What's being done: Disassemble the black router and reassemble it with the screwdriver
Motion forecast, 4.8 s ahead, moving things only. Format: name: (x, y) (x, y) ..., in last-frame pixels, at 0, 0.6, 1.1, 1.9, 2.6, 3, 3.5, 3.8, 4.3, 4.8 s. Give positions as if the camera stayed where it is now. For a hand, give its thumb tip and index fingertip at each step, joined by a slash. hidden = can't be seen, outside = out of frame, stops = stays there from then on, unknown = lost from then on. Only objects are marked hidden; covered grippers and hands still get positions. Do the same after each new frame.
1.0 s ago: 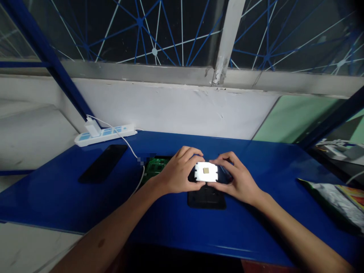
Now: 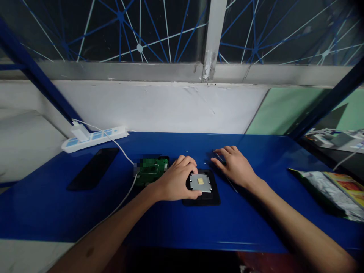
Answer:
screwdriver with clear purple and red handle: hidden hidden (220, 151) (210, 157) (223, 160) (224, 163) stops
left hand: (198, 195)/(196, 178) (199, 190)/(195, 176) (183, 157)/(187, 157) (182, 159)/(188, 157) (200, 179)/(199, 171) (200, 181)/(199, 174) (201, 181)/(200, 173) (202, 183)/(201, 175) (207, 188)/(206, 180) (207, 186)/(205, 181)
right hand: (213, 159)/(214, 154) (214, 161)/(213, 155) (226, 147)/(230, 140) (215, 156)/(221, 152) (233, 152)/(239, 148) stops

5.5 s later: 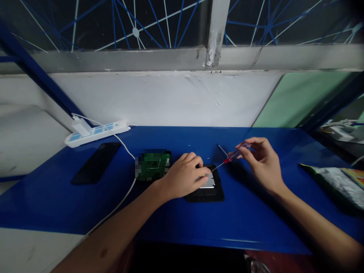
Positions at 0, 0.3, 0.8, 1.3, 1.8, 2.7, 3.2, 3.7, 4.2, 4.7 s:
screwdriver with clear purple and red handle: (230, 159) (229, 159) (223, 155) (216, 155) (216, 157) stops
left hand: (207, 176)/(209, 175) (207, 176)/(208, 176) (205, 174)/(205, 170) (204, 204)/(204, 166) (201, 213)/(204, 168) (201, 211)/(205, 169) (200, 210)/(205, 172) stops
right hand: (240, 147)/(247, 144) (240, 147)/(246, 144) (229, 151)/(229, 140) (223, 151)/(219, 137) (223, 153)/(219, 140) (223, 154)/(220, 136) (221, 155)/(220, 139) (221, 154)/(218, 139) (224, 153)/(220, 136) (218, 155)/(220, 142)

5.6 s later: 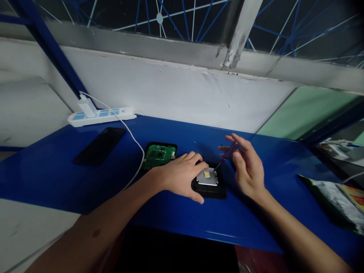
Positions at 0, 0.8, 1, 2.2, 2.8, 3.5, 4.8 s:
right hand: (234, 153)/(233, 135) (231, 153)/(231, 139) (228, 154)/(231, 143) (230, 154)/(236, 135) (237, 155)/(233, 138) (230, 152)/(229, 141) (226, 151)/(231, 143)

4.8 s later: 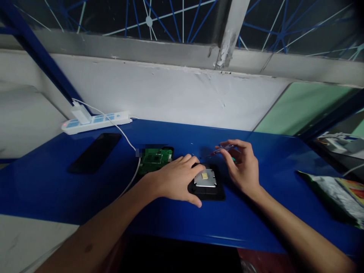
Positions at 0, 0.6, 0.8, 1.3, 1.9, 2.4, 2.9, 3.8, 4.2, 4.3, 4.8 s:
screwdriver with clear purple and red handle: (220, 151) (227, 148) (234, 156) (236, 167) stops
left hand: (202, 208)/(205, 172) (201, 209)/(205, 172) (200, 209)/(204, 171) (205, 207)/(205, 169) (210, 210)/(213, 179) (211, 208)/(213, 180) (211, 207)/(213, 181) (211, 205)/(212, 181) (212, 208)/(215, 188) stops
right hand: (223, 152)/(227, 143) (232, 148)/(241, 137) (241, 153)/(250, 141) (247, 161)/(252, 154) (243, 160)/(249, 153) (244, 160)/(248, 153) (245, 159)/(249, 153) stops

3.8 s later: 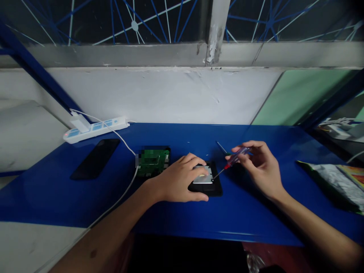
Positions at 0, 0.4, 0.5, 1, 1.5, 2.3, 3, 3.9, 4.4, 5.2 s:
screwdriver with clear purple and red handle: (230, 163) (231, 164) (231, 164) (231, 163) (227, 164) (219, 165) stops
left hand: (208, 202)/(209, 178) (209, 204)/(212, 185) (209, 205)/(214, 185) (210, 204)/(212, 185) (209, 202)/(212, 185) (201, 205)/(203, 163) stops
right hand: (239, 154)/(244, 147) (239, 155)/(244, 148) (239, 155)/(244, 147) (239, 155)/(245, 148) (236, 159)/(239, 148) (230, 160)/(223, 145) (224, 164)/(225, 149) (223, 163)/(225, 144) (226, 164)/(223, 147) (236, 161)/(228, 140)

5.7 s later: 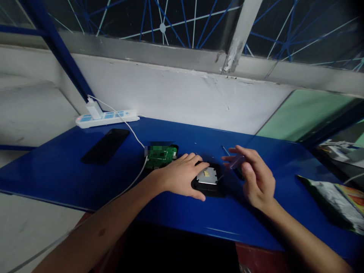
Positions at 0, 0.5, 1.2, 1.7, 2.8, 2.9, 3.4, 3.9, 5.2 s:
right hand: (243, 165)/(237, 148) (237, 167)/(235, 152) (231, 167)/(238, 151) (233, 167)/(239, 151) (233, 167)/(234, 154) (243, 165)/(237, 149) (237, 166)/(235, 153) (244, 165)/(238, 147) (228, 167)/(232, 155)

